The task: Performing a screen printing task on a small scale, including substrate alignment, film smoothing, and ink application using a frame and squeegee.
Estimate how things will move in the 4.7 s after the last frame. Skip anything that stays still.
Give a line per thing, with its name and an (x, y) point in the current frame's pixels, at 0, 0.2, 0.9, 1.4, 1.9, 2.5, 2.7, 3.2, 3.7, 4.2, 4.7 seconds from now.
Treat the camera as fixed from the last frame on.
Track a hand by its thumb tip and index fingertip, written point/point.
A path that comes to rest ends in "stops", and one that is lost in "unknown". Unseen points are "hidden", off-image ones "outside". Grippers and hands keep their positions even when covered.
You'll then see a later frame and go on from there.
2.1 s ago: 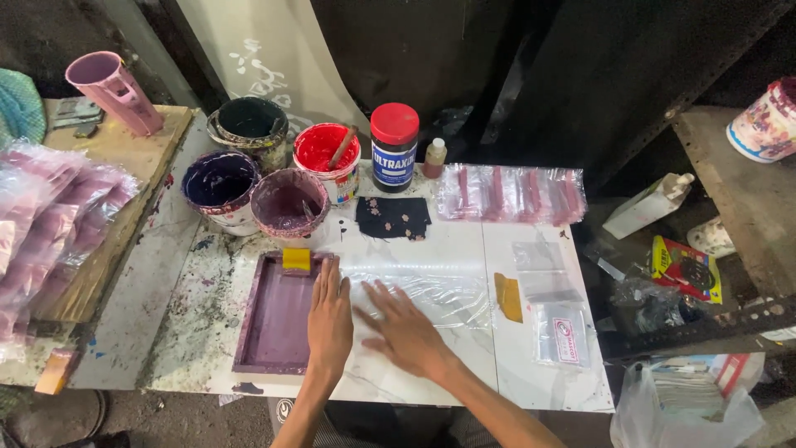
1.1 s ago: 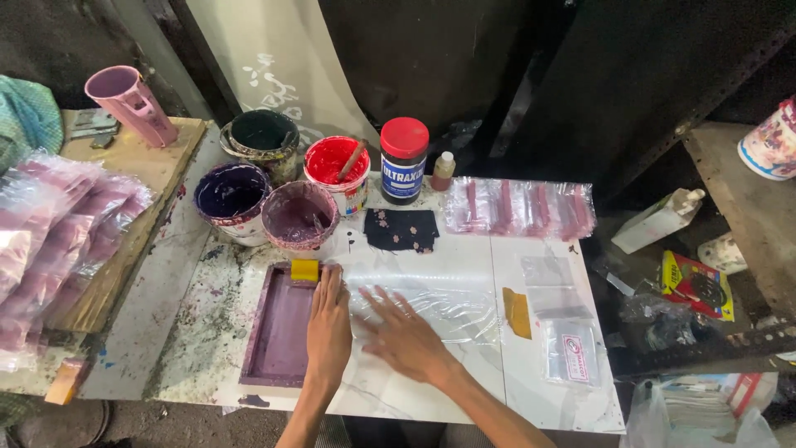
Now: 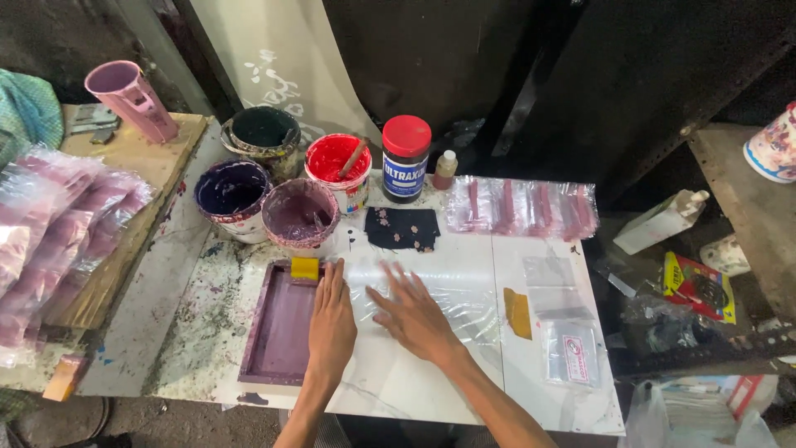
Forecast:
left hand: (335, 305)/(344, 271) (336, 305)/(344, 272) (333, 306)/(342, 269) (338, 302)/(343, 273) (339, 300)/(344, 277) (337, 298)/(345, 280) (335, 301)/(346, 271) (362, 315)/(375, 298) (356, 314)/(372, 303) (367, 320)/(386, 298) (390, 341)/(409, 346)
right hand: (374, 316)/(360, 285) (392, 307)/(387, 276) (375, 337)/(369, 305) (370, 335)/(366, 302) (377, 329)/(371, 299) (366, 350)/(356, 315) (386, 330)/(381, 296) (386, 349)/(372, 318) (393, 360)/(377, 329) (415, 347)/(403, 315) (426, 333)/(418, 308)

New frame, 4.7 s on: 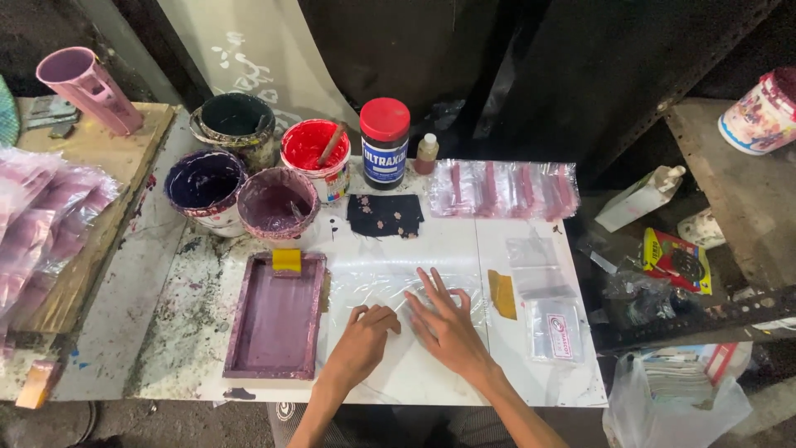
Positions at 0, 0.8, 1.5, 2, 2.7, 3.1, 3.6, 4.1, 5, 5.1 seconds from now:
left hand: (376, 329)/(395, 333) (383, 316)/(400, 297) (453, 333)/(438, 289) (465, 337)/(450, 296) (395, 284)/(401, 254) (382, 276)/(387, 251) (373, 290)/(392, 256) (348, 308)/(376, 261) (344, 307)/(364, 253) (345, 304)/(364, 254)
right hand: (411, 319)/(402, 295) (423, 346)/(419, 345) (482, 293)/(470, 285) (490, 290)/(479, 277) (466, 302)/(456, 281) (435, 303)/(420, 281) (427, 291)/(415, 270) (406, 310)/(392, 282) (385, 311)/(365, 280) (392, 288)/(377, 257)

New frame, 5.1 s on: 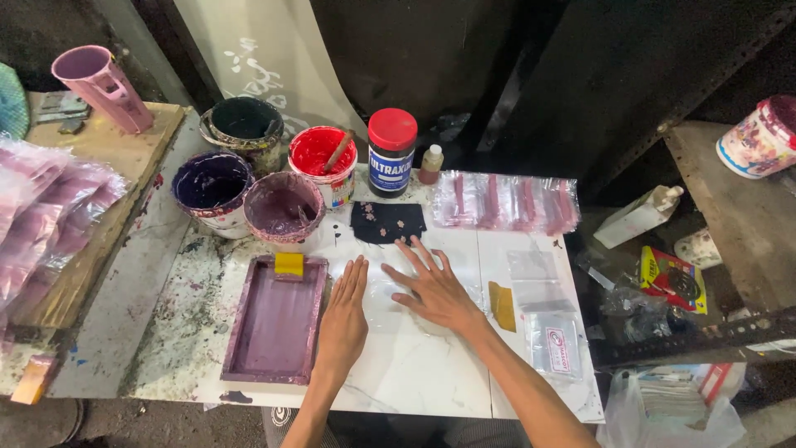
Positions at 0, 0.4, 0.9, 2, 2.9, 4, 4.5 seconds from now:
left hand: (344, 311)/(365, 262) (341, 307)/(357, 263) (324, 298)/(339, 278) (313, 292)/(325, 276) (317, 295)/(329, 280) (320, 294)/(326, 280) (305, 298)/(315, 280)
right hand: (392, 296)/(378, 265) (380, 312)/(363, 284) (374, 295)/(361, 267) (351, 314)/(331, 289) (371, 340)/(355, 306) (350, 357)/(332, 320) (345, 337)/(334, 299)

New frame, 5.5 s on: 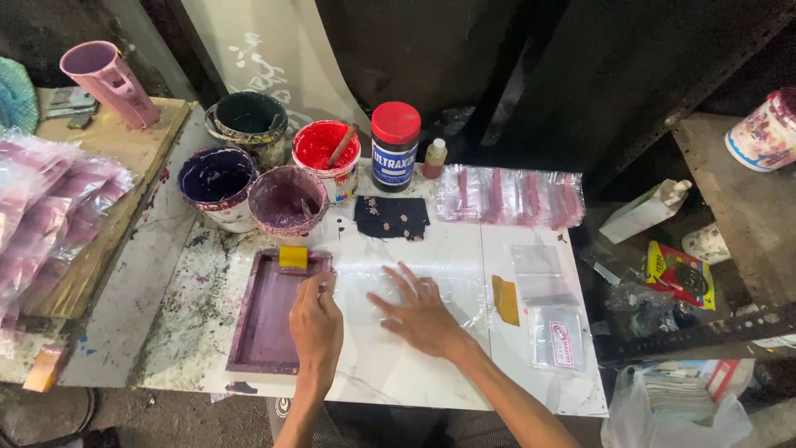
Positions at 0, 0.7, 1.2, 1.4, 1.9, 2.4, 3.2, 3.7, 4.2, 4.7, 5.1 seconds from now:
left hand: (321, 294)/(330, 278) (322, 296)/(334, 278) (325, 300)/(339, 278) (326, 295)/(341, 280) (322, 299)/(337, 278) (321, 299)/(335, 278) (329, 301)/(347, 284) (340, 303)/(358, 284) (353, 310)/(370, 287) stops
right hand: (381, 321)/(366, 297) (374, 352)/(353, 331) (365, 336)/(350, 302) (368, 324)/(353, 297) (371, 307)/(353, 286) (367, 291)/(356, 270) (392, 298)/(380, 269) (390, 309)/(380, 284) (408, 306)/(399, 275) (392, 319)/(378, 293) (387, 300)/(377, 277)

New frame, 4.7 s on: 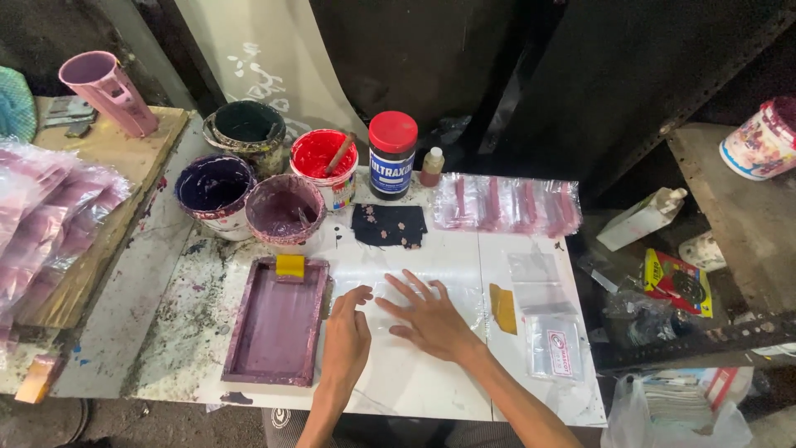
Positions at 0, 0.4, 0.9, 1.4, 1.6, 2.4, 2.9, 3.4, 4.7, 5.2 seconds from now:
left hand: (353, 318)/(370, 291) (351, 315)/(369, 290) (343, 314)/(363, 291) (342, 310)/(360, 289) (342, 309)/(361, 288) (342, 311)/(360, 290) (349, 312)/(366, 293) (354, 315)/(371, 296) (397, 325)/(399, 295) (437, 353)/(429, 315)
right hand: (390, 328)/(375, 301) (384, 309)/(375, 285) (387, 311)/(380, 284) (388, 356)/(374, 319) (379, 387)/(359, 349) (373, 369)/(359, 336) (399, 336)/(391, 298) (398, 337)/(391, 300) (431, 352)/(413, 325) (478, 317)/(466, 285)

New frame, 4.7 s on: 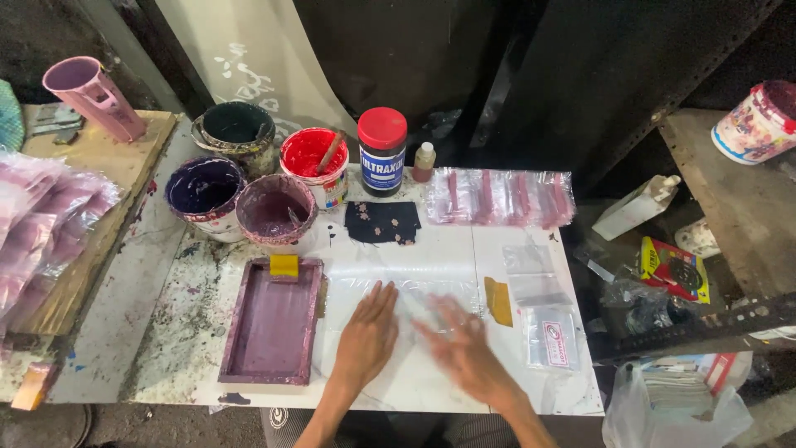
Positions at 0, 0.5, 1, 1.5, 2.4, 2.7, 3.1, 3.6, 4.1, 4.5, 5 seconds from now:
left hand: (394, 321)/(395, 291) (435, 347)/(426, 309) (473, 376)/(476, 343) (451, 321)/(441, 291) (438, 340)/(442, 329) (417, 327)/(402, 350) (410, 325)/(401, 343) (387, 323)/(392, 340) (377, 329)/(388, 339) (375, 326)/(386, 334) (404, 324)/(411, 332)
right hand: (428, 347)/(410, 320) (474, 310)/(462, 278) (480, 297)/(468, 267) (487, 298)/(476, 268) (439, 318)/(431, 285) (431, 307)/(420, 282) (428, 311)/(417, 285) (434, 296)/(421, 271) (422, 294)/(415, 264) (444, 290)/(445, 260) (472, 304)/(478, 268)

